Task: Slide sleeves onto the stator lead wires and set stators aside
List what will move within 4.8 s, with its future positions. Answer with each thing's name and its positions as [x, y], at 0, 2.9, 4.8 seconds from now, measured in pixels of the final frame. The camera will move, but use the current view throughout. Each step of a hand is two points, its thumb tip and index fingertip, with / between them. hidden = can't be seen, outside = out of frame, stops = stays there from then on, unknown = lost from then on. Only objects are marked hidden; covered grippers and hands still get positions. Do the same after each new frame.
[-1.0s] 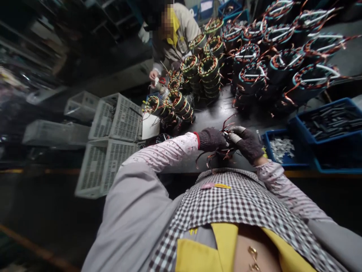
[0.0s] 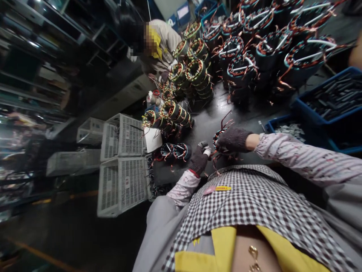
left hand: [211, 148]/[207, 144] [230, 154]/[232, 150] unknown
right hand: [225, 148]/[225, 150] [226, 133]/[223, 128] [216, 124]/[219, 127]

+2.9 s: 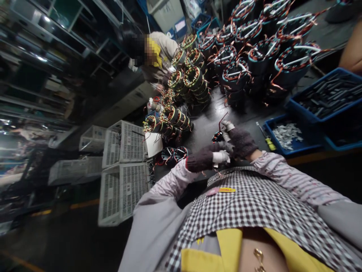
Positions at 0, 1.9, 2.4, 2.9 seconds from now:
black stator with lead wires: [222, 147] [221, 140] [197, 138] [193, 144]
right hand: [223, 134]/[220, 129] [213, 125]/[216, 128] [278, 143]/[271, 144] [227, 140]/[228, 138]

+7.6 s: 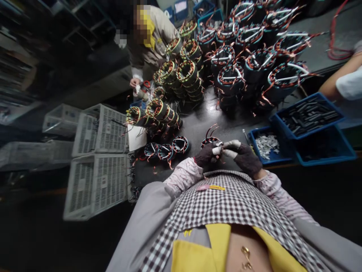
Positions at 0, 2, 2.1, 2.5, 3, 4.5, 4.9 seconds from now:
black stator with lead wires: [212, 150] [209, 146] [206, 147] [191, 151] [177, 155] stops
black stator with lead wires: hidden hidden hidden [216, 152] [211, 151] [208, 150] [208, 150]
right hand: [223, 152]/[223, 149] [219, 141]/[216, 144] [225, 144]/[222, 145] [240, 159]/[235, 157] [216, 154]/[218, 148] [210, 147]/[212, 143] [210, 148]/[213, 143]

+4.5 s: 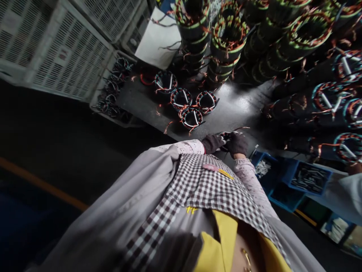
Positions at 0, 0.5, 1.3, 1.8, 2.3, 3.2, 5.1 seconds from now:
left hand: [220, 148]/[223, 144] [220, 147]/[223, 143] [221, 147]/[223, 144] [221, 148]/[223, 144] [220, 149]/[223, 144] [221, 149]/[223, 144] [217, 142]/[219, 136]
right hand: [227, 140]/[230, 137] [226, 140]/[230, 138] [228, 138]/[230, 137] [235, 137]/[234, 137] [228, 137]/[230, 137] [233, 138]/[233, 138] [229, 145]/[226, 143]

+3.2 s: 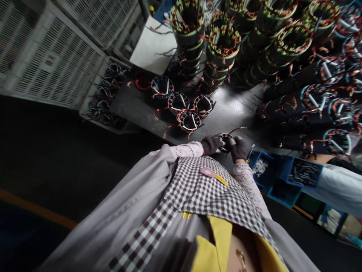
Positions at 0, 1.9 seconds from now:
left hand: [221, 151]/[222, 146] [217, 143]/[219, 138]
right hand: [232, 139]/[231, 139] [229, 146]/[226, 144]

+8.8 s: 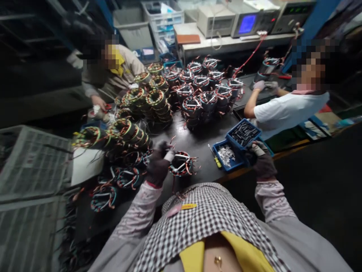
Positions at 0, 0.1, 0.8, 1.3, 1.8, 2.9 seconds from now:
black insulating sleeves: [252, 148] [231, 149] [189, 161] [205, 159] [195, 160] [196, 161]
left hand: [176, 152]/[170, 144] [192, 159]/[189, 148] [187, 158]/[186, 158] [185, 155]/[182, 156] stops
right hand: [250, 145]/[252, 145] [232, 146]/[234, 145] [190, 163]/[190, 161] [206, 162]/[205, 161] [192, 162]/[193, 161] [200, 163]/[199, 162]

